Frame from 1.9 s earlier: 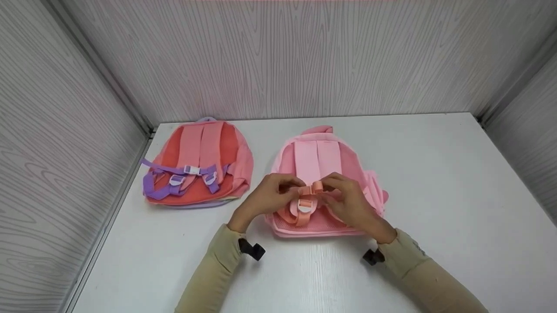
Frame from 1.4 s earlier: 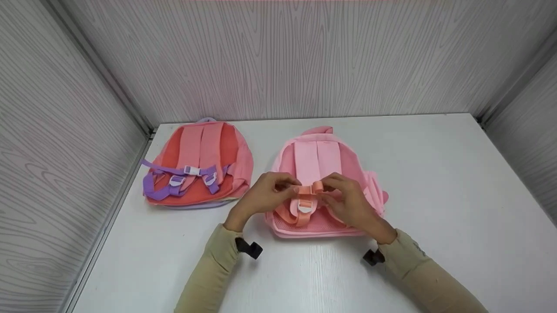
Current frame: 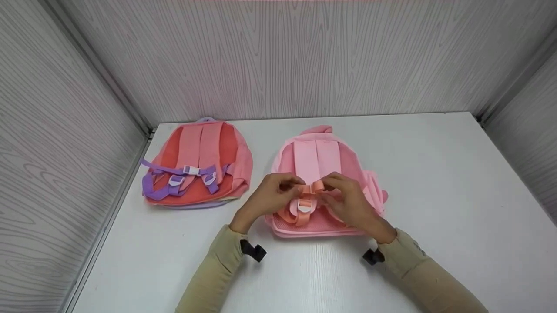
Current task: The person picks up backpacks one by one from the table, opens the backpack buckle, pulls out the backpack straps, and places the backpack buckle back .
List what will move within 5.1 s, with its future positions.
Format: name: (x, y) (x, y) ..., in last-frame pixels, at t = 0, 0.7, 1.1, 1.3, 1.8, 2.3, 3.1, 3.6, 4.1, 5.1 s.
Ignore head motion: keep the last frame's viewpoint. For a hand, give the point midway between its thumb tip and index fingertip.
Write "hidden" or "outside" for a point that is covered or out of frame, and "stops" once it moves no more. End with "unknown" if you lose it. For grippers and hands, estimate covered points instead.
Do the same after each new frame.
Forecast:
left hand: (301, 184) (304, 185) (305, 185) (305, 185) (301, 183) (300, 182) (303, 183) (305, 184) (305, 184) (311, 189)

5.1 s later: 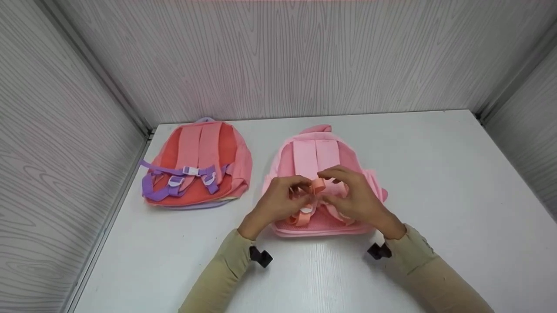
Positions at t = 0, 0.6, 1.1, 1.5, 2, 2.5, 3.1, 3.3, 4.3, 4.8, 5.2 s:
right hand: (313, 182) (311, 186) (313, 184) (314, 183) (315, 182) (315, 182) (317, 182) (318, 182) (339, 164) (353, 167) (360, 173)

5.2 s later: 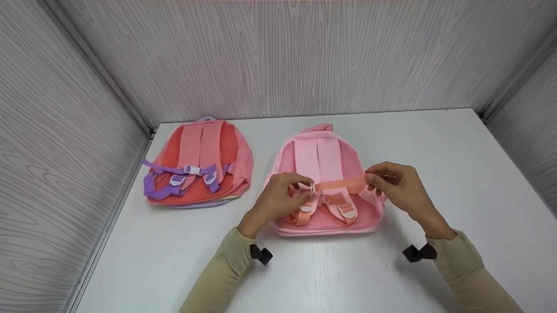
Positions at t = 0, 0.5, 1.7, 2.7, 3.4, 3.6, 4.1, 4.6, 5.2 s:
left hand: (310, 186) (313, 186) (325, 186) (336, 186) (343, 187) (345, 186) (351, 186) (354, 186) (357, 186)
right hand: (361, 172) (365, 178) (369, 178) (370, 180) stops

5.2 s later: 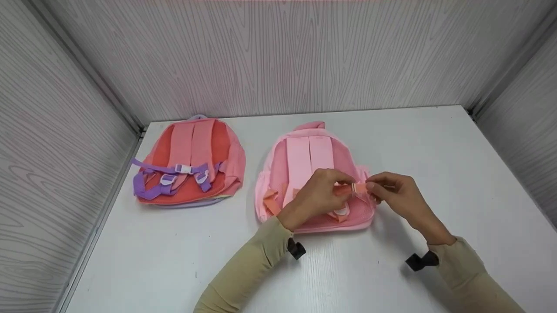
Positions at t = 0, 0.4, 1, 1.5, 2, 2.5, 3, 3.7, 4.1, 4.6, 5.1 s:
left hand: (348, 183) (353, 184) (357, 184) (359, 185) (357, 187) (357, 189) (344, 182) (292, 174) (272, 180) (259, 191) (257, 201)
right hand: (362, 181) (360, 181) (363, 182) (364, 183) (363, 185) (364, 184) (367, 182) (368, 187) (368, 190) (366, 194) (366, 196)

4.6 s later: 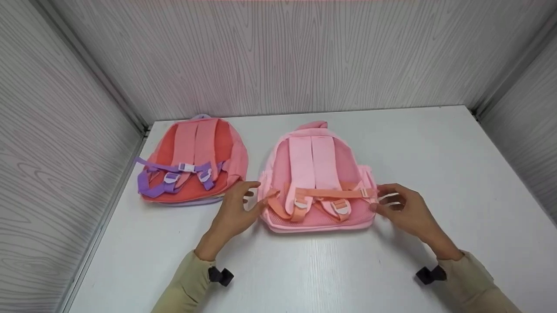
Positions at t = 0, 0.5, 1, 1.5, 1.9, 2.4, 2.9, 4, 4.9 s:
light pink backpack with orange straps: (317, 179) (317, 179) (318, 179) (324, 178) (332, 174) (344, 170) (356, 166) (386, 157) (402, 150)
left hand: (261, 190) (259, 200) (263, 201) (270, 200) (280, 196) (292, 190) (304, 184) (336, 173) (354, 165)
right hand: (368, 194) (368, 196) (368, 196) (374, 195) (383, 192) (395, 189) (406, 187) (436, 181) (452, 171)

